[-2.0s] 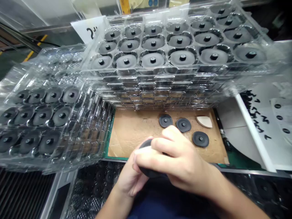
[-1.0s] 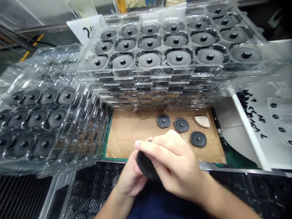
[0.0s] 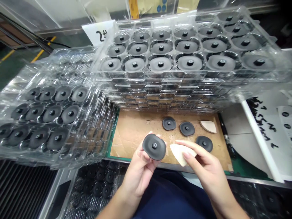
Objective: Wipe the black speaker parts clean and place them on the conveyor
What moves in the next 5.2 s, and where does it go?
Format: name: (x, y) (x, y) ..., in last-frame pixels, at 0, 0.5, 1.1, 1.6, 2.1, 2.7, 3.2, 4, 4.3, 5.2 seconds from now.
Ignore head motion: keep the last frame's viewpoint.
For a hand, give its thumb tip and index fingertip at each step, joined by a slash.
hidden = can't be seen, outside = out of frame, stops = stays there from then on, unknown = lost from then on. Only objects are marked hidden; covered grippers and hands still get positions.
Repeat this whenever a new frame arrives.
black speaker part: (154, 147) (162, 155) (154, 161) (158, 154) (156, 155) (154, 157) (152, 152) (159, 165) (152, 158) (150, 145)
white wedge sponge: (182, 153) (165, 145) (154, 149) (169, 148) (142, 167) (148, 160) (152, 156) hidden hidden (167, 149)
left hand: (149, 149)/(151, 133) (158, 153)/(159, 137) (165, 163)/(162, 147) (161, 161)/(156, 134) (160, 166)/(163, 151) (140, 160)/(157, 141) (148, 160)/(152, 136) (149, 167)/(161, 148) (141, 164)/(157, 143) (143, 145)/(147, 133)
right hand: (181, 152)/(175, 143) (173, 151)/(165, 139) (163, 162)/(151, 154) (176, 153)/(164, 142) (155, 159)/(140, 161) (167, 158)/(163, 157) (152, 158)/(141, 155) (164, 151)/(148, 152) (167, 144)/(160, 141) (168, 144)/(164, 143)

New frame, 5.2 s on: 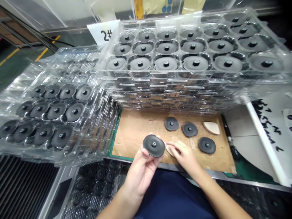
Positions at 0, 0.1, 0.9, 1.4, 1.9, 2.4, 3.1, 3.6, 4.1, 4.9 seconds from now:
black speaker part: (154, 145) (156, 146) (160, 151) (164, 155) (167, 170) (161, 157) (160, 157) (164, 159) (165, 162) (162, 161)
white wedge sponge: (170, 150) (176, 142) (151, 153) (178, 155) hidden hidden (160, 153) (164, 145) (167, 137) (178, 140)
left hand: (147, 145)/(150, 133) (150, 146)/(153, 133) (164, 161)/(161, 145) (162, 164)/(163, 139) (162, 174)/(171, 149) (151, 162)/(161, 141) (166, 159)/(163, 143) (165, 164)/(163, 141) (159, 172)/(166, 149) (157, 162)/(164, 146)
right hand: (172, 144)/(167, 144) (175, 139)/(169, 137) (162, 159)/(150, 157) (178, 154)/(167, 153) (173, 159)/(157, 157) (172, 156)/(167, 152) (160, 159)/(148, 155) (178, 153)/(165, 147) (175, 140)/(161, 137) (177, 145)/(170, 140)

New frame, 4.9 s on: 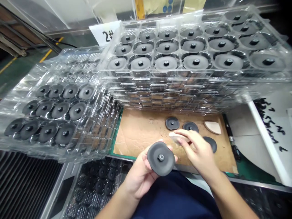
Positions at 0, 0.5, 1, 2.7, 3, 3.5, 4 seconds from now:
black speaker part: (161, 158) (161, 165) hidden (147, 158) (142, 158) (150, 161) hidden
white wedge sponge: (177, 138) hidden hidden hidden hidden hidden (132, 156)
left hand: (156, 159)/(163, 144) (156, 170)/(164, 148) unknown
right hand: (176, 143)/(170, 139) (158, 162)/(146, 163) (153, 149)/(143, 153) (151, 142)/(140, 143) (161, 149)/(156, 150) (152, 153)/(137, 155) (153, 153)/(138, 155)

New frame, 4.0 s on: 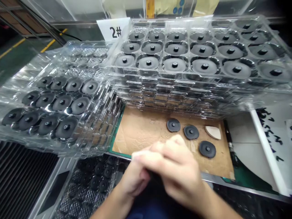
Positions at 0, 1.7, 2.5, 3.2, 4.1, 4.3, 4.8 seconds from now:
black speaker part: hidden (158, 177) (160, 159) (165, 176) (168, 172) stops
white wedge sponge: (138, 155) hidden (159, 145) (163, 148) stops
left hand: (151, 172)/(161, 147) (148, 172)/(169, 160) (159, 175)/(148, 135) (171, 195)/(153, 136) (175, 204)/(155, 141) (174, 205)/(157, 140) (175, 203)/(158, 144)
right hand: (161, 154)/(144, 155) (168, 160)/(151, 160) (170, 152)/(164, 150) (173, 185)/(167, 176) (178, 183)/(175, 177) (177, 185)/(174, 178) (176, 189)/(175, 179)

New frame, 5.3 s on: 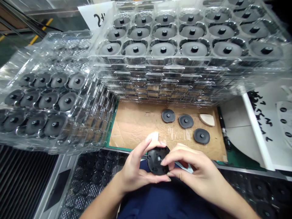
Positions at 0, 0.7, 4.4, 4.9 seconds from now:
black speaker part: hidden hidden (275, 118) (162, 140)
left hand: (168, 187)/(148, 138) (165, 190)/(149, 131) (156, 126)/(174, 129) (150, 128)/(163, 123)
right hand: (169, 167)/(162, 168) (168, 169)/(164, 168) (228, 147)/(223, 102) (160, 154)/(169, 128)

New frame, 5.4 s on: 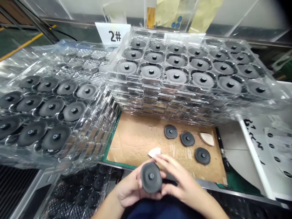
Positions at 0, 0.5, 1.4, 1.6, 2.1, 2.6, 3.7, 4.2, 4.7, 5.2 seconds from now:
black speaker part: (151, 178) (135, 155) (149, 168) (149, 169) (143, 152) (150, 155) (180, 166) (176, 161) (170, 157) (162, 152)
white wedge sponge: (155, 153) (159, 156) (168, 162) (168, 162) (166, 162) (169, 156) (198, 166) (206, 164) (194, 171) (172, 159)
left hand: (144, 183)/(157, 162) (127, 158)/(131, 141) (146, 184)/(145, 152) (142, 184)/(145, 152) (136, 151)/(142, 145) (149, 162)/(150, 146) (182, 180)/(174, 149) (179, 172)/(169, 144) (173, 164)/(164, 141) (163, 157)/(157, 139)
right hand: (159, 185)/(154, 157) (152, 159)/(148, 157) (165, 163)/(161, 155) (164, 162)/(161, 155) (164, 161)/(160, 154) (168, 161)/(163, 150) (198, 177)/(188, 164) (197, 175)/(187, 164) (190, 165)/(180, 159) (171, 162)/(168, 154)

